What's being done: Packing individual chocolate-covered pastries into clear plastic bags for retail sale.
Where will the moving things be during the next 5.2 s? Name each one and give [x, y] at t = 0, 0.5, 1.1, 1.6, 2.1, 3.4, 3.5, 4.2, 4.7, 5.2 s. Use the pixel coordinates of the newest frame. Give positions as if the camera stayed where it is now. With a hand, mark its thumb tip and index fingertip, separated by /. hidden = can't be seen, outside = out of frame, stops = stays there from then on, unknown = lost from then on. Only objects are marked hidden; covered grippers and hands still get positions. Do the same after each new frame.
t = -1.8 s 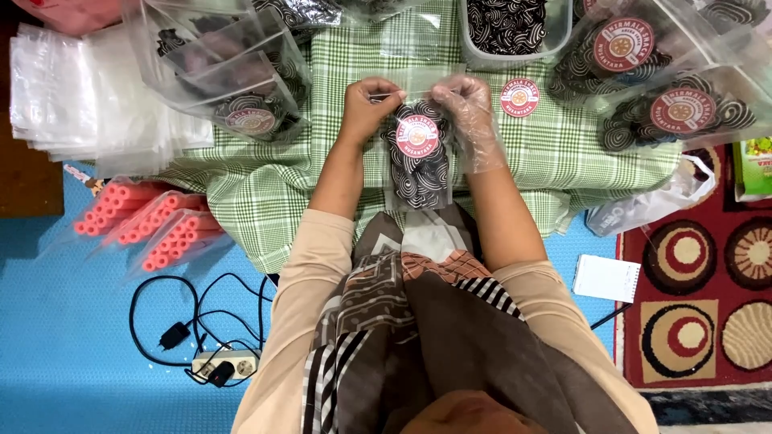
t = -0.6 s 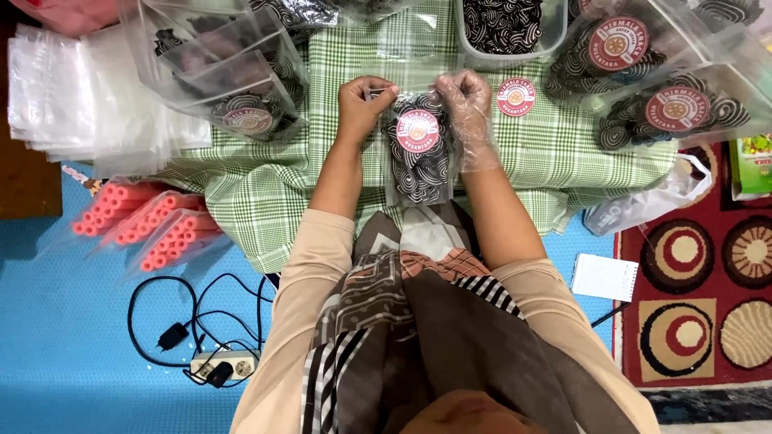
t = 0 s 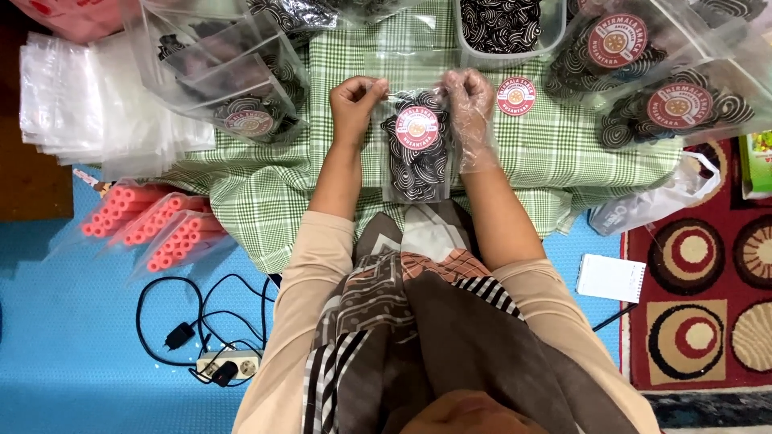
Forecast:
clear pouch of chocolate swirl pastries with red round label: [416, 133] [408, 132] [414, 115] [410, 91] [405, 76] [380, 64] [377, 64] [359, 56] [393, 55] [428, 67]
left hand: [384, 85]/[381, 88] [367, 74]/[376, 86] [408, 127]/[401, 82] [408, 111]/[395, 66] [410, 109]/[393, 72] [418, 98]/[397, 71] [414, 95]/[395, 70] [403, 87]/[390, 69] [415, 103]/[395, 67] [421, 112]/[410, 72]
right hand: [445, 74]/[446, 87] [443, 74]/[446, 104] [451, 77]/[459, 86] [439, 86]/[439, 91] [437, 83]/[441, 86] [432, 92]/[442, 90] [436, 87]/[442, 77] [417, 102]/[427, 92] [438, 95]/[460, 81] [439, 109]/[454, 77]

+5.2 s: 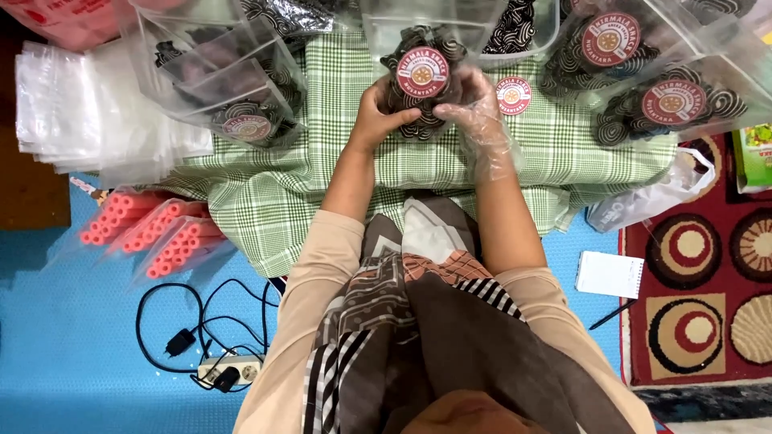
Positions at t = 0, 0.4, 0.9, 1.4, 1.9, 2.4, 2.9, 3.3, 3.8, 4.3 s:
clear pouch of chocolate swirl pastries with red round label: [423, 70] [421, 77] [428, 94] [421, 69] [416, 50] [429, 69] [420, 90] [418, 98] [419, 100] [411, 101]
left hand: [417, 115]/[405, 75] [413, 109]/[399, 85] [404, 124]/[399, 104] [385, 108]/[380, 107] [380, 103]/[380, 94] [386, 105]/[382, 106] [401, 87]/[393, 60] [420, 75]/[418, 62] [413, 75]/[410, 65] [387, 74]/[387, 71]
right hand: [435, 112]/[449, 79] [425, 113]/[438, 72] [441, 123]/[443, 98] [445, 108]/[447, 106] [441, 106]/[446, 103] [459, 86]/[456, 58] [447, 67]/[454, 56] [422, 85]/[423, 62] [436, 83]/[438, 65] [453, 77]/[458, 69]

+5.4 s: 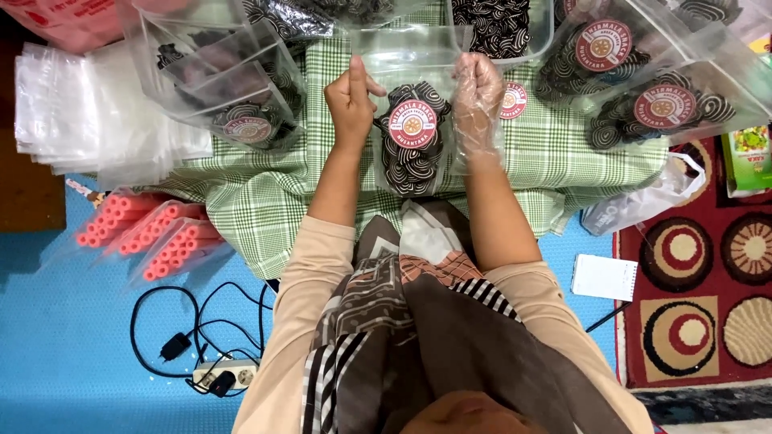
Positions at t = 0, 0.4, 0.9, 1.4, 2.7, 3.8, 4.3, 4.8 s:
clear pouch of chocolate swirl pastries with red round label: [413, 119] [417, 111] [416, 104] [420, 100] [415, 85] [453, 97] [458, 105] [480, 102]
left hand: [356, 63]/[378, 94] [366, 88]/[377, 110] [369, 74]/[371, 106] [370, 97]/[376, 106] [372, 97]/[375, 123] [424, 134]/[422, 92] [411, 128]/[417, 116] [396, 124]/[400, 107]
right hand: [464, 58]/[457, 81] [469, 53]/[462, 77] [457, 79]/[455, 111] [466, 81]/[454, 104] [455, 99]/[453, 134] [488, 104]/[488, 104] [500, 101]/[508, 55] [533, 79]/[541, 67]

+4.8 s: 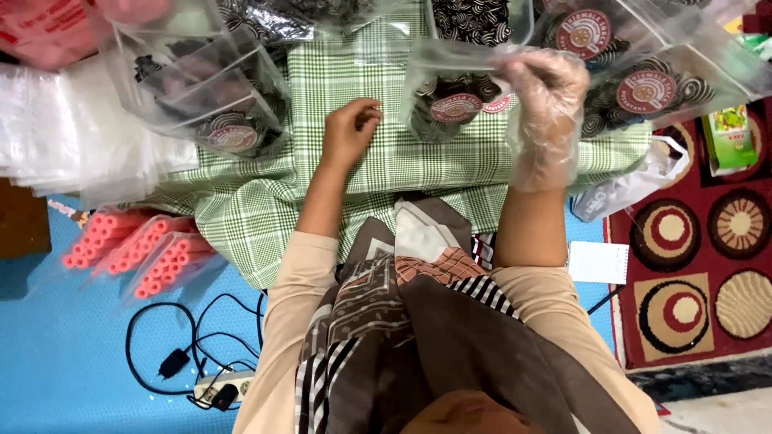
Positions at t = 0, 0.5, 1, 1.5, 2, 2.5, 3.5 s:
clear pouch of chocolate swirl pastries with red round label: [457, 98] [600, 99] [596, 95] [591, 98] stops
left hand: [376, 123]/[380, 106] [356, 116]/[354, 102] [356, 117]/[355, 106] [355, 118]/[354, 107] [355, 117]/[354, 106] [347, 99]/[349, 86] [342, 92]/[345, 95]
right hand: [507, 73]/[515, 61] [689, 68]/[690, 68] [678, 76]/[671, 76] [661, 79]/[685, 78] [712, 166]/[731, 129] [388, 100]/[379, 69] [363, 153]/[349, 102]

